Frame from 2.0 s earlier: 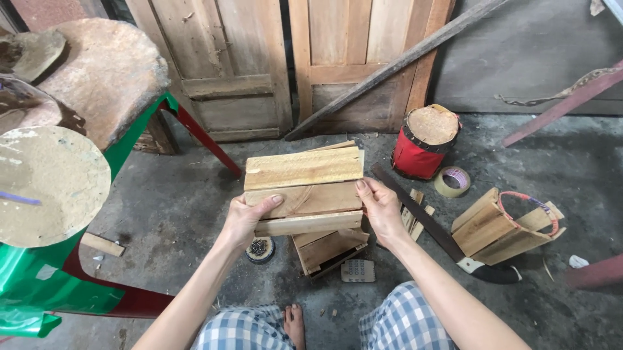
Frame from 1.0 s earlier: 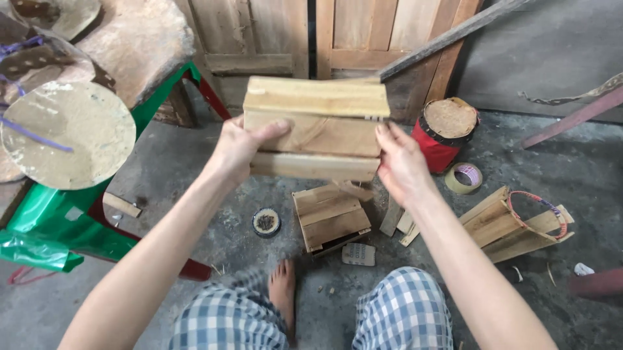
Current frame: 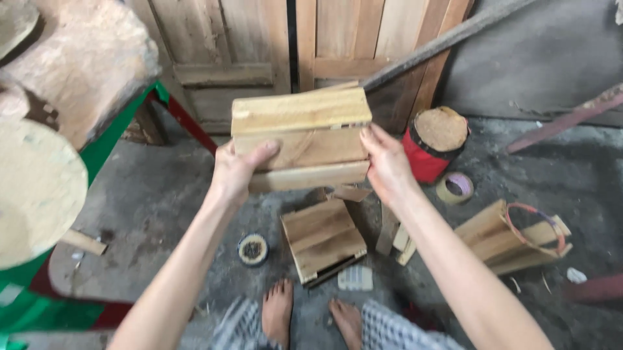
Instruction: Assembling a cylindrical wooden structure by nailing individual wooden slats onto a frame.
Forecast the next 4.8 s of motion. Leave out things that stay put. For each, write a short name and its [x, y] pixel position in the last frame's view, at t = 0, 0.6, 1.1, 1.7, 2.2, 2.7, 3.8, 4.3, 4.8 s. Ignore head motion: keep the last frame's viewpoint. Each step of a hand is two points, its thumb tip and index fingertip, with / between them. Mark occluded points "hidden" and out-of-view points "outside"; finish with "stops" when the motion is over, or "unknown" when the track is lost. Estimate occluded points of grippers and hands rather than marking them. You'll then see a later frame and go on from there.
partly assembled wooden slat cylinder with loose slats: [302, 138] [298, 167] [303, 173] [305, 187] [307, 189] [307, 195] [298, 171] [307, 149] [310, 143]
left hand: [282, 142]/[268, 141] [273, 189]/[271, 185] [264, 189]/[270, 203] [271, 203]/[280, 210] [273, 207]/[276, 220] [273, 210]/[282, 218] [259, 172]/[272, 185] [259, 152]/[274, 157] [268, 169]/[275, 149]
right hand: [366, 131]/[363, 118] [341, 176]/[337, 164] [344, 187]/[340, 176] [340, 189]/[333, 183] [347, 187]/[339, 191] [344, 199]/[338, 196] [333, 190]/[330, 180] [342, 166]/[341, 150] [345, 157]/[344, 143]

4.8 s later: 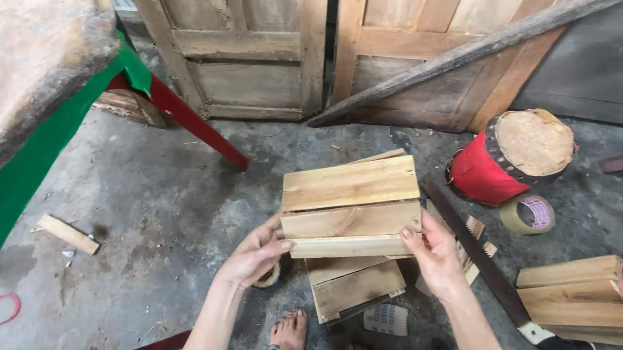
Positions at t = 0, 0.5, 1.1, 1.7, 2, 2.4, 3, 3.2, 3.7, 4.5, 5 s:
partly assembled wooden slat cylinder with loose slats: [351, 206] [344, 190] [355, 200] [356, 196] [356, 198] [353, 200] [347, 191] [348, 187] [348, 188] [339, 222] [335, 233]
left hand: [289, 248]/[300, 208] [295, 235]/[297, 212] [305, 242]/[305, 206] [304, 232]/[304, 200] [306, 235]/[302, 204] [302, 238]/[298, 206] [297, 231]/[296, 206] [305, 220]/[298, 192] [301, 215]/[292, 191] [327, 289]/[319, 255] [334, 293]/[318, 278]
right hand: [403, 234]/[402, 206] [396, 233]/[395, 208] [405, 223]/[405, 192] [402, 221]/[408, 188] [406, 220]/[410, 187] [410, 222]/[408, 194] [405, 240]/[404, 194] [397, 240]/[397, 199] [370, 252]/[363, 229] [353, 276]/[341, 265] [360, 286]/[350, 277]

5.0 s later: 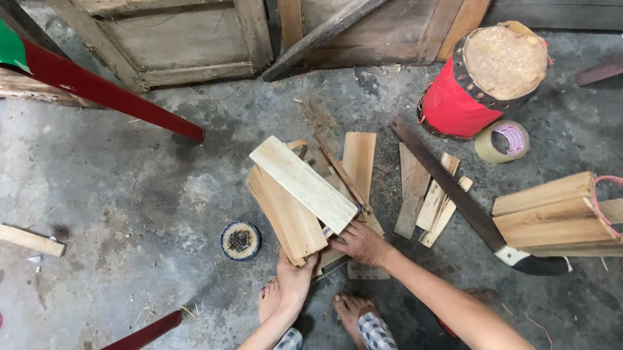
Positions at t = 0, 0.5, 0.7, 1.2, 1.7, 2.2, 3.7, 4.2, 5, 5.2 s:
red-handled pliers: [440, 301] [440, 301] [440, 301] [440, 301] [440, 301] [440, 301] [362, 251] [370, 235] [360, 252] [359, 252]
claw hammer with black handle: [482, 297] [482, 297] [482, 297] [482, 297] [505, 344] [528, 347] outside stops
left hand: [314, 256]/[297, 245] [309, 253]/[299, 240] [306, 250]/[293, 239] [314, 272]/[250, 244] [337, 194]/[315, 155] [338, 195]/[323, 167] [337, 196]/[327, 169] [337, 197]/[327, 171] [335, 195]/[325, 169] [332, 195]/[322, 168]
right hand: [340, 246]/[329, 238] [344, 248]/[330, 233] [398, 281]/[387, 262] [444, 316]/[439, 301] [463, 334]/[499, 321] [504, 338]/[514, 323] [382, 273]/[380, 247] [361, 256]/[365, 225] [353, 252]/[364, 240] [353, 251]/[364, 240]

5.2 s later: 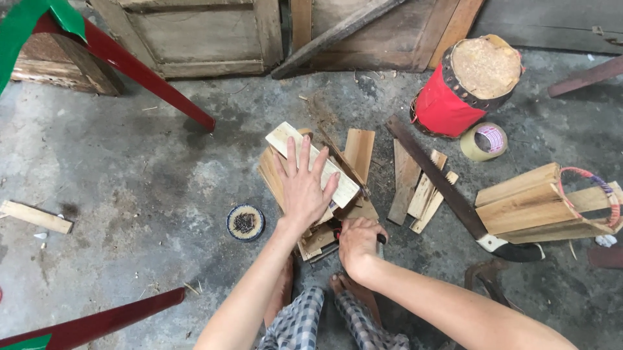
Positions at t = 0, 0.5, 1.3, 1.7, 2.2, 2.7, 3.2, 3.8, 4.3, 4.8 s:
partly assembled wooden slat cylinder with loose slats: [311, 177] [310, 181] [307, 180] [311, 182] [316, 180] [315, 179] [317, 180] [320, 181] stops
red-handled pliers: [355, 234] [358, 237] [351, 238] [353, 232] [349, 233] [345, 228] [347, 232] [339, 237] [340, 237] [346, 236]
left hand: [336, 174]/[326, 151] [314, 252]/[279, 228] [318, 227]/[309, 227] [320, 225]/[310, 222] [318, 225]/[308, 219] [317, 229]/[305, 220] [317, 231]/[307, 223] [318, 231]/[307, 221] [318, 231]/[309, 224] [320, 235]/[310, 229]
right hand: [350, 232]/[360, 224] [355, 237]/[364, 226] [351, 238]/[360, 230] [348, 230]/[360, 222] [344, 244]/[355, 237] [349, 227]/[352, 218] [347, 234]/[354, 224] [339, 242]/[346, 245] [343, 252]/[351, 251] [350, 237]/[354, 225]

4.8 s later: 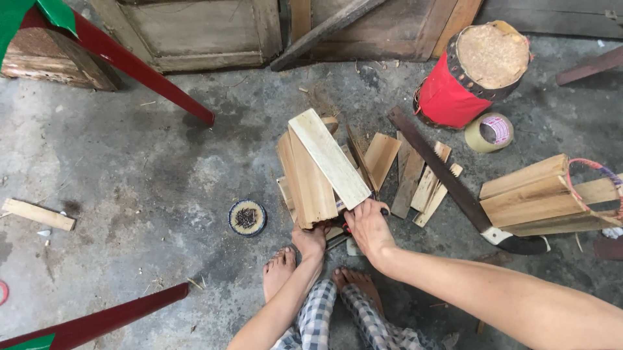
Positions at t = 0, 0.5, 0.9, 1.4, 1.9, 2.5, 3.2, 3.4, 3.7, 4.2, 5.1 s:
red-handled pliers: [350, 225] [346, 229] [345, 228] [348, 232] [349, 229] [347, 234] [345, 235] [348, 232] [358, 249] [361, 242] [351, 247]
right hand: [354, 225]/[357, 214] [350, 240]/[361, 236] [351, 241]/[357, 241] [357, 230]/[366, 223] [354, 229]/[363, 223] [353, 242]/[365, 242] [352, 246]/[363, 241] [351, 230]/[368, 220] [341, 235]/[353, 249] [349, 245]/[363, 253] [341, 232]/[345, 248]

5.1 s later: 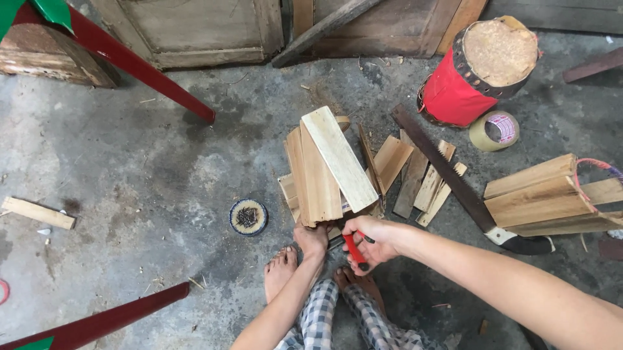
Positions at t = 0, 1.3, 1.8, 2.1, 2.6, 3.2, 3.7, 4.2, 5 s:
red-handled pliers: [354, 248] [447, 286] [458, 297] stops
left hand: [327, 222]/[320, 217] [326, 222]/[317, 213] [326, 219]/[319, 215] [331, 219]/[317, 214] [322, 224]/[299, 192] [319, 220]/[299, 191] [317, 220]/[298, 192] [316, 219]/[297, 192] [320, 217]/[294, 195]
right hand: [344, 232]/[348, 248] [441, 301]/[456, 277] [347, 222]/[344, 211] [345, 218]/[344, 211] [340, 219]/[342, 214] [338, 219]/[341, 214] [341, 217]/[340, 209] [343, 215]/[341, 215] [341, 216]/[335, 212]

